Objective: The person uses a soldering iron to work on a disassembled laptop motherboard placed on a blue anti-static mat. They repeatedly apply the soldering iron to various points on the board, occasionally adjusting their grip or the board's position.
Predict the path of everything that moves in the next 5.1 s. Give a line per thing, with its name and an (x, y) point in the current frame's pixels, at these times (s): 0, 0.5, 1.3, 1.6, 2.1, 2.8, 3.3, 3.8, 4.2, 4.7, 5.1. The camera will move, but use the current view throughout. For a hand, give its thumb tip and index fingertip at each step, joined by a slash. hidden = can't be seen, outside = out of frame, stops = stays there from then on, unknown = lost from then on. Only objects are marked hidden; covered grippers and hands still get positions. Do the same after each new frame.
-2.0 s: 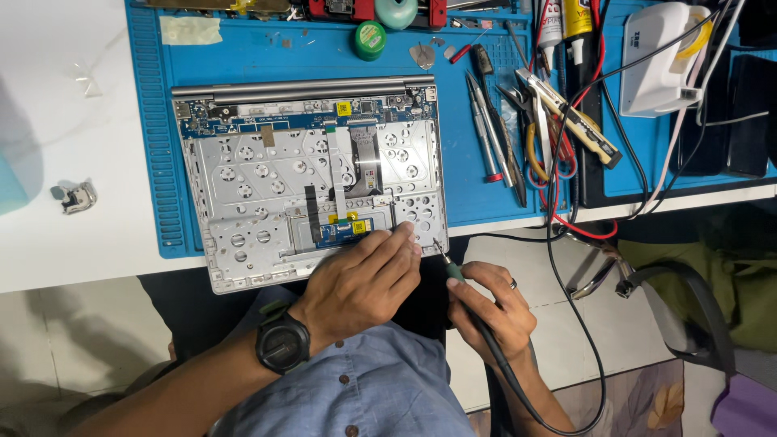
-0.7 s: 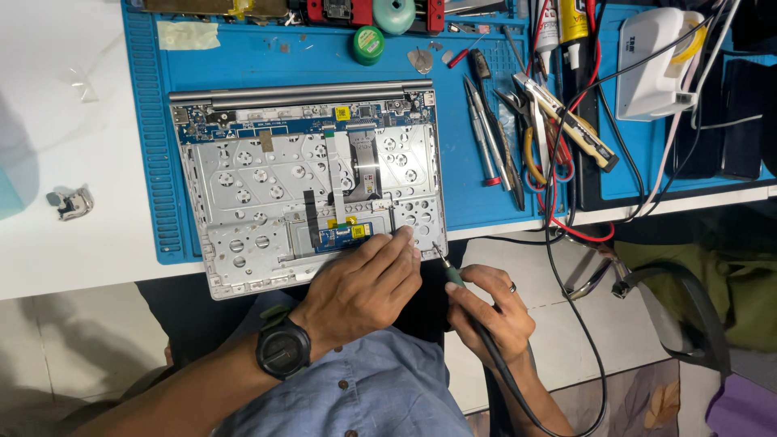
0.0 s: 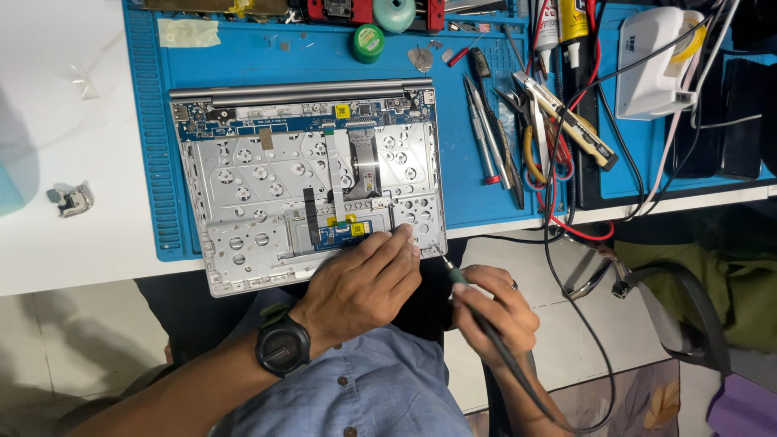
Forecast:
green-handled soldering iron: (474, 310) (482, 272) (476, 297) (478, 302) (479, 298) (479, 297) (548, 307) (498, 310) (410, 330) (367, 359) (367, 370)
small metal bracket piece: (73, 200) (73, 200) (73, 200) (73, 200) (73, 200) (73, 200) (73, 200) (73, 200) (135, 237) (215, 284) (280, 328)
left hand: (412, 256)/(414, 257) (418, 270)/(413, 257) (410, 255)/(414, 255) (412, 254)/(413, 257) (411, 256)/(413, 257) (416, 258)/(415, 259) (418, 266)/(441, 248) (101, 246)/(86, 226) (86, 218)/(74, 199) (182, 319)/(180, 298) (272, 356)/(250, 332)
right hand: (456, 293)/(460, 287) (470, 265)/(469, 254) (457, 288)/(458, 284) (459, 287)/(461, 288) (459, 289)/(464, 282) (461, 289)/(466, 281) (548, 297)/(548, 288) (494, 303)/(493, 288) (398, 334)/(404, 313) (354, 368)/(356, 344) (354, 377)/(356, 358)

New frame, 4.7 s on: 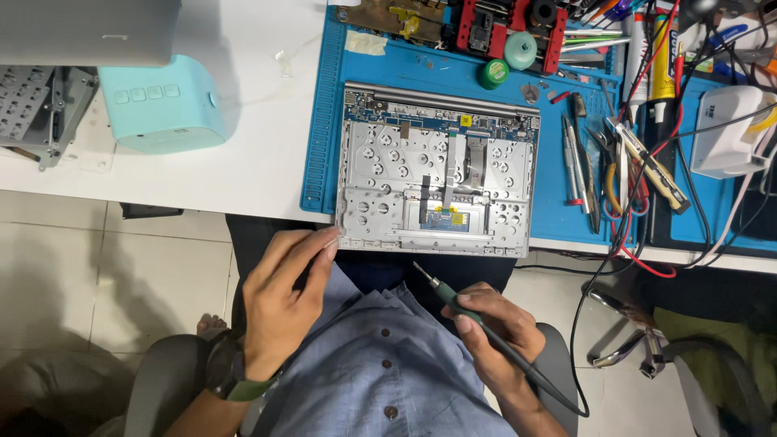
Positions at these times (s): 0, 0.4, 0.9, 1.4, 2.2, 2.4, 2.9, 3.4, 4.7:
green-handled soldering iron: (471, 316) (468, 326) (513, 337) (495, 345) (485, 344) (485, 345) (485, 346) (486, 351) (395, 271)
small metal bracket piece: (336, 238) (372, 292) (421, 289) (427, 290) (428, 289) (429, 290) (431, 291) (436, 293) (313, 189)
left hand: (331, 249)/(336, 231) (377, 306)/(367, 279) (427, 300)/(416, 290) (427, 297)/(430, 293) (427, 298)/(425, 297) (428, 299)/(426, 298) (428, 299)/(426, 298) (432, 304)/(431, 302) (350, 218)/(302, 227)
right hand: (459, 321)/(462, 302) (457, 328)/(457, 315) (508, 339)/(506, 332) (479, 346)/(486, 332) (471, 344)/(476, 334) (472, 344)/(477, 336) (470, 345)/(477, 336) (472, 345)/(479, 338) (380, 269)/(385, 259)

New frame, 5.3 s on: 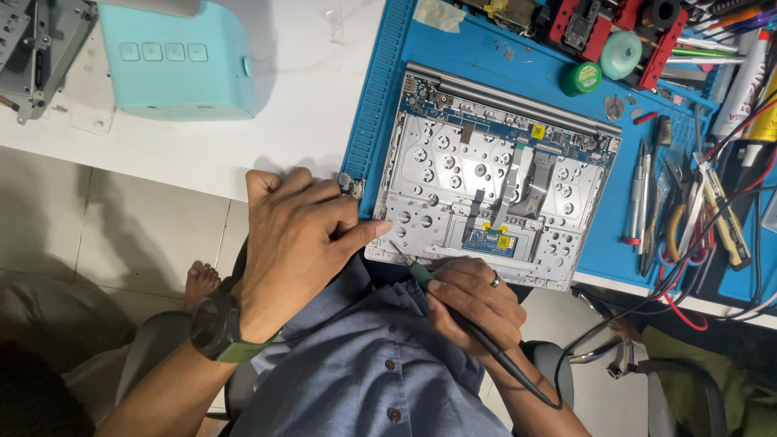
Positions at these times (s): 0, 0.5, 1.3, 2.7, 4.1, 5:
left hand: (391, 223)/(338, 243) (386, 226)/(356, 276) (381, 226)/(348, 270) stops

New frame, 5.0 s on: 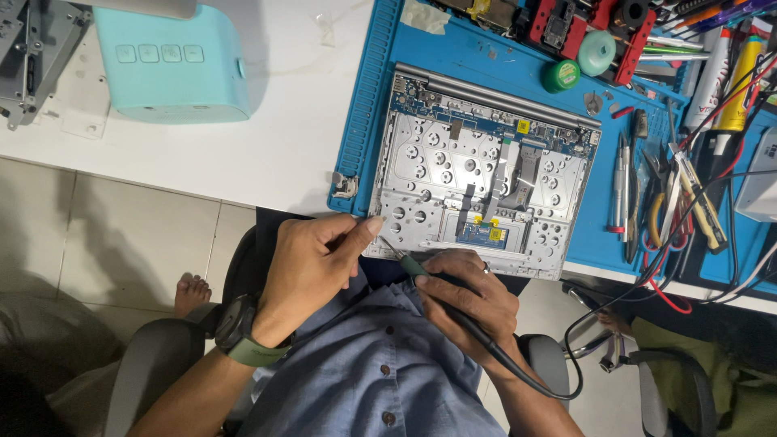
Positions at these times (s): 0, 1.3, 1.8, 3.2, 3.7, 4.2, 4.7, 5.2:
green-handled soldering iron: (435, 291) (501, 302) (498, 299) (461, 299) (434, 290) stops
left hand: (378, 223)/(346, 266) (385, 226)/(370, 281) (380, 234)/(375, 275) (368, 224)/(367, 265) stops
right hand: (421, 291)/(419, 281) (488, 303)/(493, 288) (489, 303)/(495, 286) (447, 306)/(454, 289) (424, 294)/(421, 279) stops

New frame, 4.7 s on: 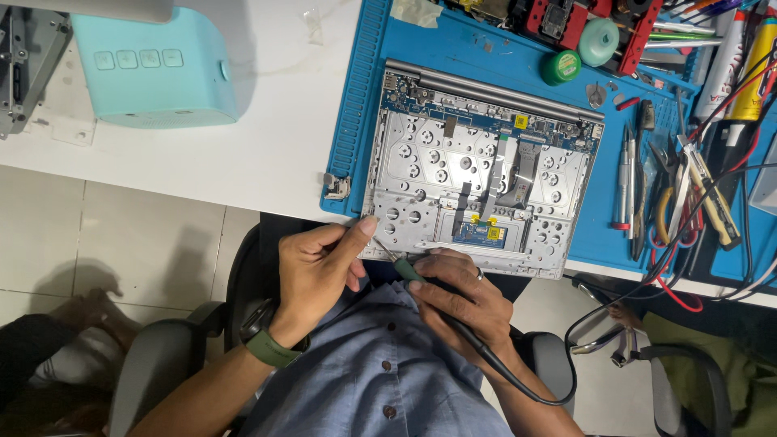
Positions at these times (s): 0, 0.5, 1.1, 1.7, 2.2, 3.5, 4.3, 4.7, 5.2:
green-handled soldering iron: (426, 294) (428, 295) (434, 290) (439, 299) (452, 300) (439, 318) (444, 318) (445, 323) (442, 327)
left hand: (371, 224)/(360, 271) (372, 223)/(361, 270) (372, 223)/(362, 268) (372, 223)/(359, 272) (373, 223)/(358, 275) (379, 234)/(368, 260) (378, 233)/(367, 259) (382, 234)/(355, 277) (383, 241)/(366, 275)
right hand: (419, 297)/(414, 285) (417, 294)/(415, 286) (422, 295)/(424, 279) (423, 302)/(420, 290) (435, 305)/(438, 290) (428, 320)/(415, 318) (432, 318)/(417, 321) (440, 331)/(425, 321) (430, 330)/(424, 321)

